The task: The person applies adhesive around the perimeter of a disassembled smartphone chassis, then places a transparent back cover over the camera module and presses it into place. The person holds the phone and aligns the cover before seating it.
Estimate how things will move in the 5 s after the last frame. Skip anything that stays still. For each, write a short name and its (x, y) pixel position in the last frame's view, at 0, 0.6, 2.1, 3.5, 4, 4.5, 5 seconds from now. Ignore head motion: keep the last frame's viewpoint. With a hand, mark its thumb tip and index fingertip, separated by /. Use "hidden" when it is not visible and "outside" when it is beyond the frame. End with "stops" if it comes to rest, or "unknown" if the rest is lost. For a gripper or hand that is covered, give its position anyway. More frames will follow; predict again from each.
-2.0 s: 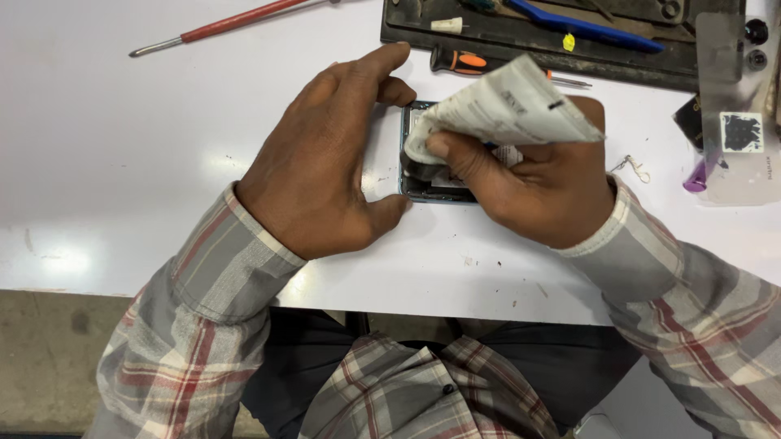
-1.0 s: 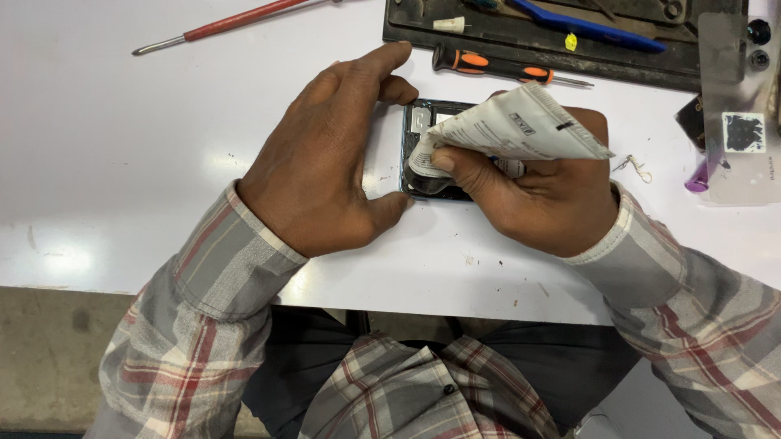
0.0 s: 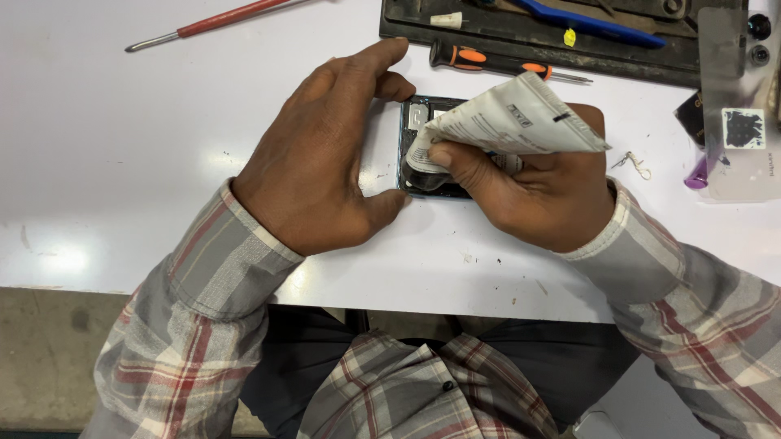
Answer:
white adhesive tube with black neck: (500, 123) (498, 125) (777, 126) (722, 166) (716, 133) (686, 127) (676, 127)
left hand: (396, 196)/(394, 43) (398, 195)/(394, 42) (373, 210)/(370, 59) (366, 227)/(373, 65) (367, 220)/(363, 62) stops
right hand: (437, 152)/(439, 131) (432, 153)/(434, 127) (690, 134)/(676, 130) (628, 159)/(660, 132) (622, 138)/(655, 106) (608, 125)/(622, 109) (599, 126)/(612, 103)

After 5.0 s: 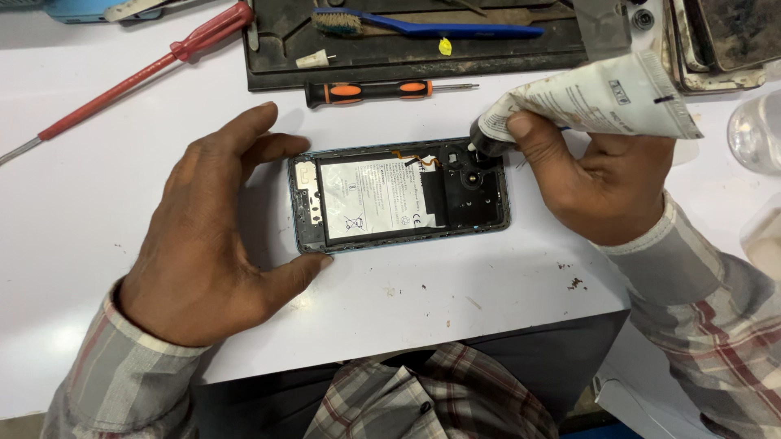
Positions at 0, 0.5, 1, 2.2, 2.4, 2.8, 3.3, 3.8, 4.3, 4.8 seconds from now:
white adhesive tube with black neck: (586, 104) (586, 103) (587, 90) (557, 117) (571, 98) (582, 90) (587, 99) (565, 114) stops
right hand: (515, 117)/(521, 93) (515, 115)/(524, 101) (525, 112)/(531, 94) (499, 137)/(494, 104) (496, 119)/(493, 106) (517, 106)/(510, 101) (516, 108)/(514, 98) (498, 106)/(507, 101) (500, 114)/(506, 107) (500, 101)/(505, 95)

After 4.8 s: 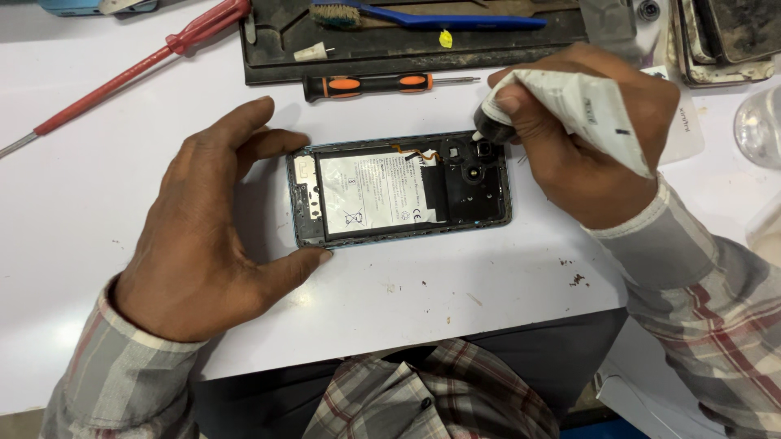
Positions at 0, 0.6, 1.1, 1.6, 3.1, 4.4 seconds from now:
white adhesive tube with black neck: (565, 106) (561, 118) (556, 130) (553, 139) (642, 110) (620, 170)
right hand: (501, 95)/(506, 89) (500, 104)/(503, 99) (492, 111)/(499, 104) (487, 118)/(496, 113) (563, 105)/(560, 102) (541, 145)/(545, 144)

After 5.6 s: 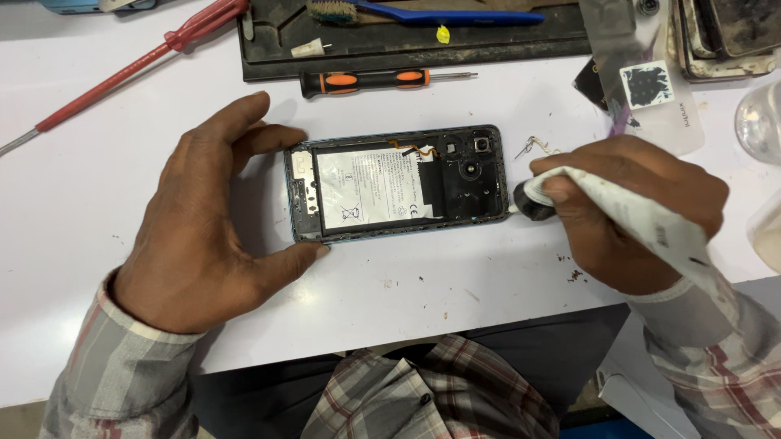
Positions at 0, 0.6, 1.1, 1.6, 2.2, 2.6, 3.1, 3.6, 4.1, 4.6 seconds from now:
white adhesive tube with black neck: (622, 219) (604, 221) (579, 227) (557, 229) (538, 228) (526, 236) (507, 242) (500, 247) (488, 239) (506, 219)
left hand: (312, 254)/(251, 102) (312, 254)/(250, 100) (312, 254)/(251, 102) (313, 253)/(255, 99) (317, 250)/(258, 98) (319, 250)/(258, 99) (318, 251)/(258, 100) (322, 247)/(263, 98) (332, 248)/(275, 96) (337, 239)/(285, 92)
right hand: (541, 171)/(544, 162) (530, 182)/(530, 170) (509, 193)/(510, 178) (482, 191)/(489, 169) (472, 193)/(478, 171) (457, 201)/(463, 176) (444, 204)/(444, 186) (430, 205)/(431, 183) (423, 203)/(423, 181) (427, 207)/(428, 181)

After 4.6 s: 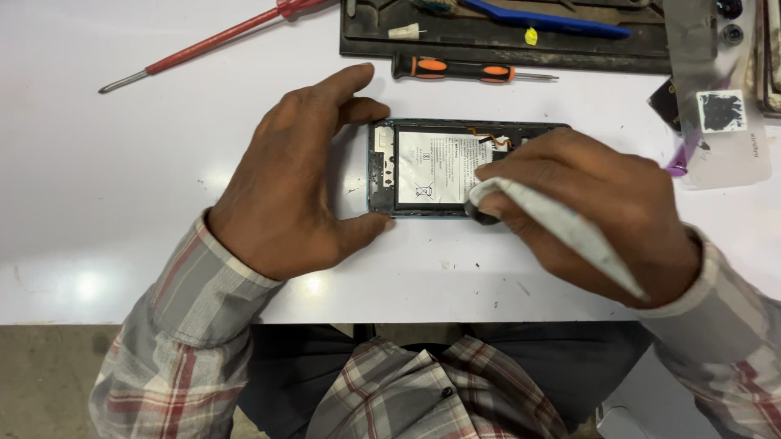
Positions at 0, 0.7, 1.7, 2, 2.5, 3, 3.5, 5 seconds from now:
white adhesive tube with black neck: (555, 224) (561, 226) (521, 226) (510, 221) (491, 221) (485, 221) (479, 218) (487, 153)
left hand: (379, 223)/(363, 71) (376, 216)/(368, 69) (379, 219)/(365, 68) (380, 218)/(364, 67) (381, 216)/(366, 68) (390, 216)/(374, 63) stops
right hand: (477, 203)/(482, 177) (485, 203)/(489, 179) (456, 197)/(457, 179) (453, 199)/(451, 179) (435, 200)/(433, 175) (424, 199)/(423, 173) (419, 194)/(415, 170) (417, 166)/(412, 146)

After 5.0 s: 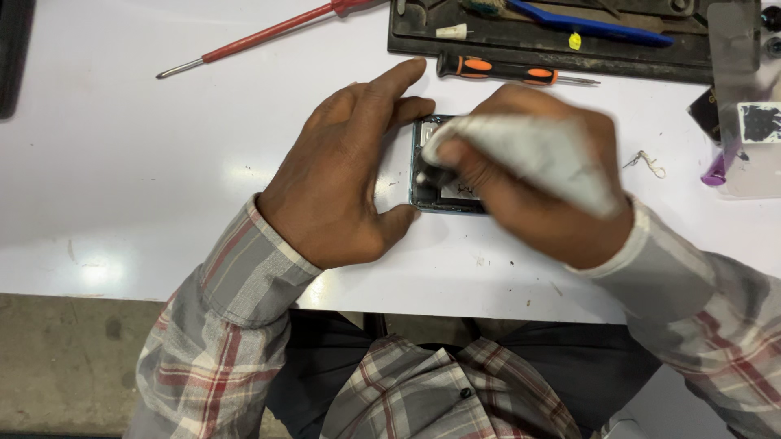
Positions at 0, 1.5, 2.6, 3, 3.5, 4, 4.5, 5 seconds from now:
white adhesive tube with black neck: (522, 154) (513, 131) (512, 105) (507, 95) (529, 75) (548, 77) (565, 78) (578, 87)
right hand: (450, 164)/(447, 144) (438, 124)/(447, 108) (445, 99)/(458, 85) (453, 100)/(466, 90) (465, 81)/(474, 73) (480, 75)/(488, 67) (496, 79)/(510, 73) (510, 84)/(526, 80)

